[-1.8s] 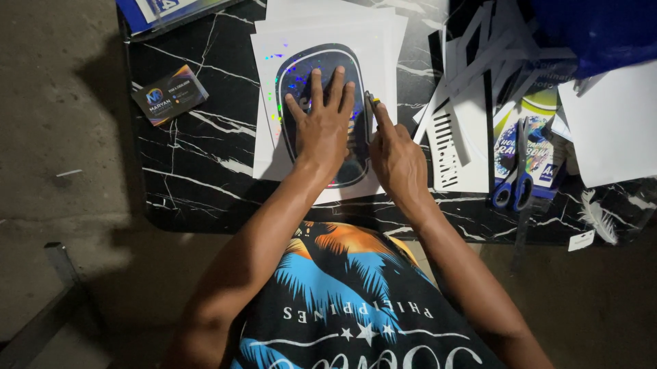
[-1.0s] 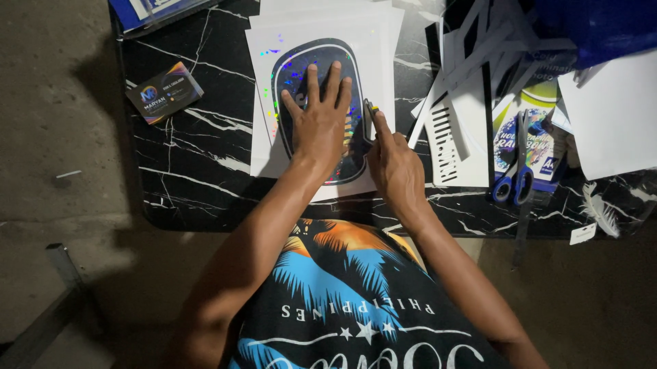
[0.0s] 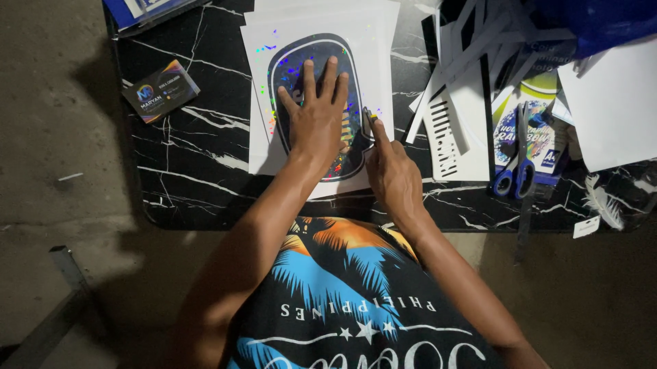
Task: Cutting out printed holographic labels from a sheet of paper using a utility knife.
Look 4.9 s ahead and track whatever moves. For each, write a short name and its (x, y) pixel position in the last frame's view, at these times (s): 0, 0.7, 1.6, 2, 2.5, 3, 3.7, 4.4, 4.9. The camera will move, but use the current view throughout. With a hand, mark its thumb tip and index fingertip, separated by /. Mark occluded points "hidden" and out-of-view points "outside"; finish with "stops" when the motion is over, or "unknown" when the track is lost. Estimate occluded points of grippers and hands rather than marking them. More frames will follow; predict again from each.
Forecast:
utility knife: (371, 119) (372, 125) (372, 134) (372, 136) (372, 138) (376, 146) (384, 149) (375, 140) (372, 136)
right hand: (372, 155)/(380, 120) (374, 162)/(381, 127) (374, 172)/(381, 136) (374, 174)/(381, 137) (373, 173)/(378, 140) (370, 165)/(383, 138) (382, 167)/(393, 133) (377, 167)/(385, 131) (373, 164)/(380, 130)

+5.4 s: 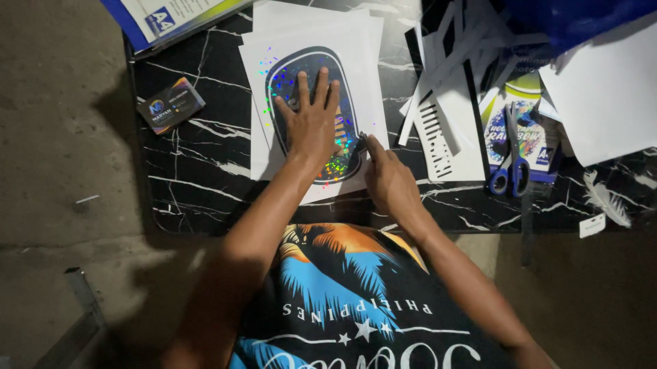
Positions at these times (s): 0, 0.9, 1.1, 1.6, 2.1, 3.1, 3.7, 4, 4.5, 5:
holographic speech-bubble label sheet: (313, 111) (320, 123) (323, 127) (324, 115) (332, 104) (324, 96) stops
utility knife: (366, 144) (397, 144) (396, 146) (377, 170) (380, 176) (352, 162) (353, 162) (354, 162) (353, 159) (350, 158)
left hand: (338, 152)/(335, 83) (297, 161)/(270, 138) (284, 155)/(270, 137) (264, 107)/(270, 86) (295, 104)/(293, 77) (333, 171)/(330, 129) stops
right hand: (371, 169)/(373, 136) (388, 157)/(400, 144) (389, 160)/(399, 147) (370, 184)/(372, 176) (375, 194)/(383, 161) (359, 188)/(358, 150) stops

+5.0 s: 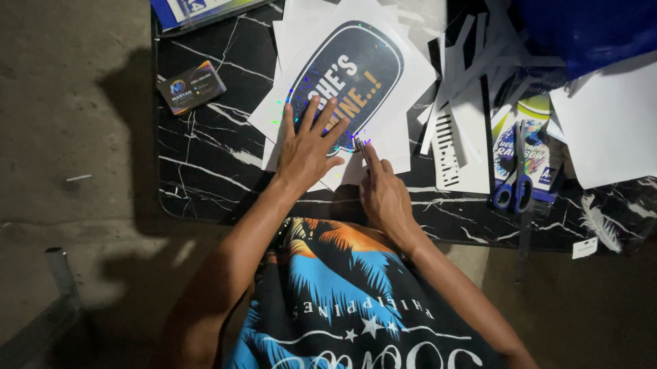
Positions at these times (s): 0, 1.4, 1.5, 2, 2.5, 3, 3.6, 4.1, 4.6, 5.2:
utility knife: (362, 151) (363, 156) (363, 156) (364, 157) (370, 161) (387, 169) (368, 157) (366, 151) (362, 148) (366, 154)
right hand: (366, 182)/(369, 141) (371, 182)/(369, 147) (372, 182)/(368, 148) (377, 184)/(371, 152) (383, 189)/(376, 154) (390, 188)/(388, 154) (372, 180)/(376, 144) (368, 178)/(372, 141) (368, 175)/(369, 140) (375, 183)/(372, 147)

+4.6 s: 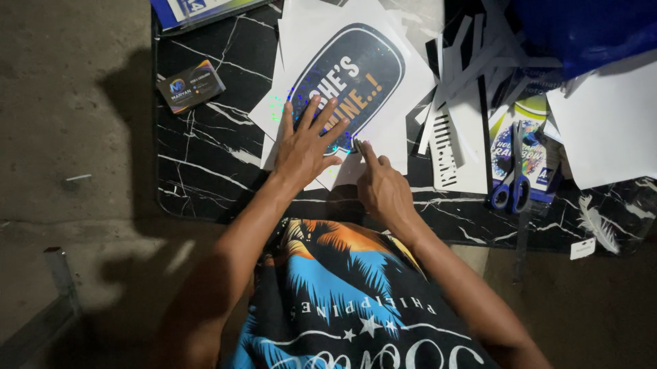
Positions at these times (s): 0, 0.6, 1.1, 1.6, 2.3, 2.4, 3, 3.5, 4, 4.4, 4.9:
holographic speech-bubble label sheet: (342, 88) (345, 88) (348, 90) (353, 89) (362, 105) (361, 110) (336, 133) (314, 137) stops
utility knife: (360, 149) (364, 154) (371, 161) (408, 160) (405, 159) (410, 158) (405, 80) (361, 55) (396, 111) (368, 101) (361, 98)
left hand: (341, 163)/(348, 122) (340, 163)/(349, 121) (338, 163)/(351, 122) (339, 156)/(341, 112) (307, 111)/(298, 81) (303, 113)/(293, 84) (335, 201)/(335, 191) (331, 202)/(338, 205) (348, 150)/(351, 108) (343, 159)/(350, 115) (342, 160)/(348, 118)
right hand: (366, 176)/(367, 141) (373, 184)/(370, 148) (383, 190)/(375, 154) (404, 177)/(409, 155) (404, 167)/(401, 154) (408, 166)/(405, 152) (404, 97)/(406, 76) (363, 75)/(364, 49) (397, 131)/(403, 98) (380, 121)/(371, 89) (374, 116)/(366, 85)

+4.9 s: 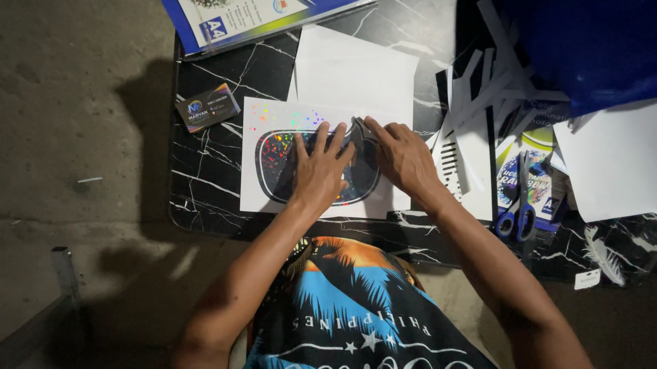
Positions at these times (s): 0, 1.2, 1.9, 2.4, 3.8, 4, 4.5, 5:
utility knife: (364, 128) (363, 128) (361, 129) (362, 128) (366, 133) (367, 134) (369, 136) (370, 140)
right hand: (377, 146)/(370, 117) (380, 146)/(365, 117) (386, 144)/(366, 117) (386, 146)/(368, 118) (378, 154)/(373, 123) (378, 155)/(374, 124) (381, 159)/(376, 128) (379, 164)/(377, 131)

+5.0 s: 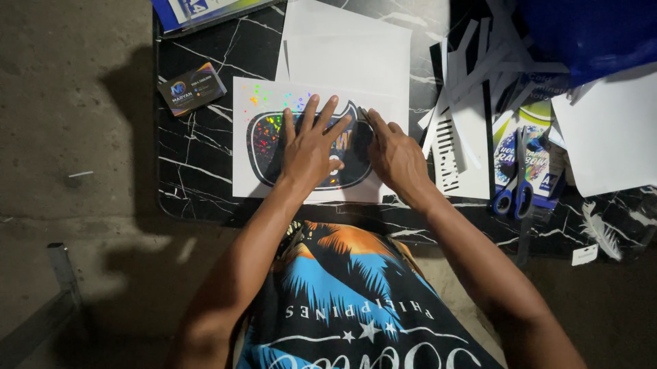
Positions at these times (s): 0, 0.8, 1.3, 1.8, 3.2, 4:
utility knife: (366, 118) (368, 124) (369, 125) (380, 121) (362, 104) (365, 108)
right hand: (375, 143)/(373, 109) (372, 148)/(373, 115) (372, 149)/(374, 117) (379, 141)/(387, 106) (375, 120)/(370, 90) (377, 128)/(376, 100)

